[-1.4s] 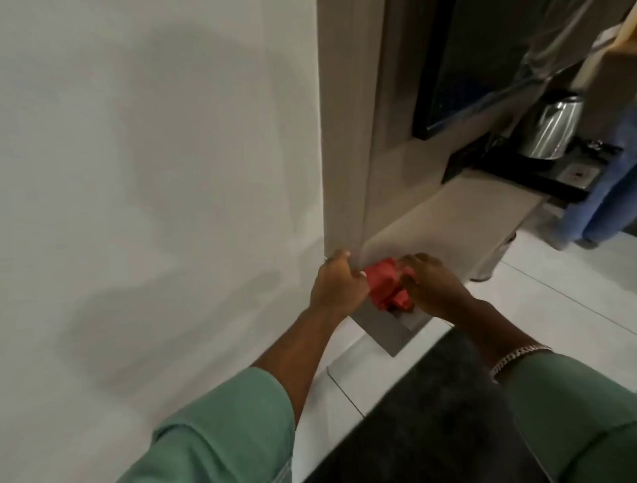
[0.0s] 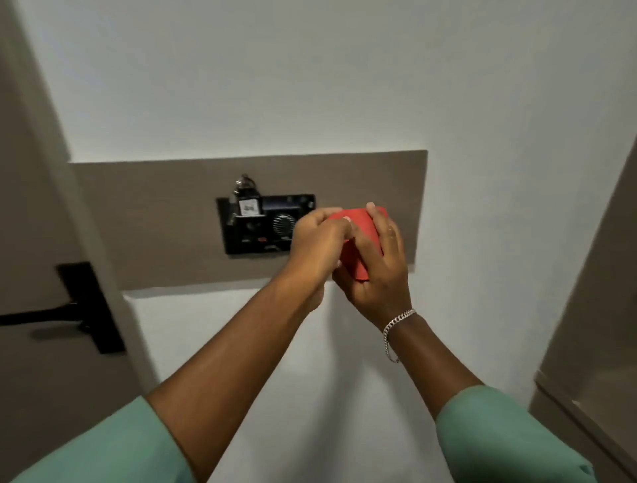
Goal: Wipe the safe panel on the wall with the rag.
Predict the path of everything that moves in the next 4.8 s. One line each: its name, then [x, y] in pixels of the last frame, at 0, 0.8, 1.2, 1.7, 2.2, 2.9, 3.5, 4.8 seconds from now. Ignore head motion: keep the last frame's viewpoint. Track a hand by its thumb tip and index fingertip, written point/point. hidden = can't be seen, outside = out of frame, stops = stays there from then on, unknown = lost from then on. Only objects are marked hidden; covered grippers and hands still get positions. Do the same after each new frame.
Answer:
red rag: [360, 239] [300, 226] [303, 220] [298, 235] [289, 226] [302, 215] [298, 246] [264, 236]
left hand: [352, 232]/[359, 216] [210, 196]/[187, 147] [215, 208]/[194, 159] stops
right hand: [335, 256]/[349, 219] [278, 230]/[286, 204] [286, 216]/[297, 194] [279, 232]/[291, 207] [274, 228]/[284, 204] [290, 207]/[297, 183] [284, 242]/[309, 225] [241, 241]/[252, 215]

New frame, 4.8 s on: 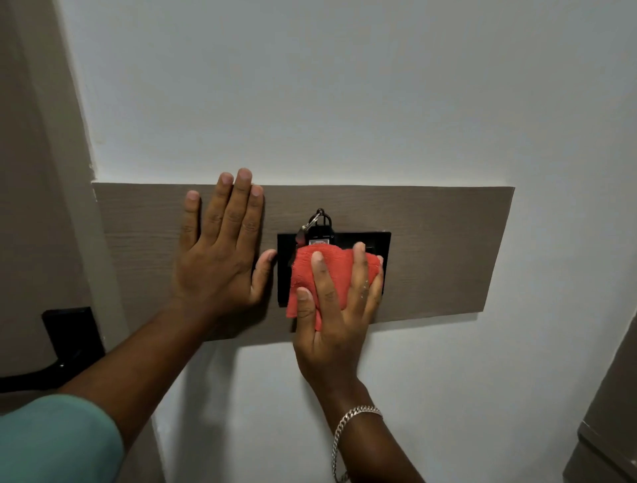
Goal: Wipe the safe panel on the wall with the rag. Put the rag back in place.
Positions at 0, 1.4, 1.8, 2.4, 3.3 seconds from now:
red rag: [334, 282] [360, 273] [428, 236] [531, 373] outside
left hand: [271, 243]/[249, 181] [267, 245]/[247, 185] [267, 245]/[247, 184] [448, 393]/[401, 348] outside
right hand: [305, 287]/[320, 254] [353, 288]/[339, 261] [411, 242]/[411, 214] [517, 373]/[543, 320] outside

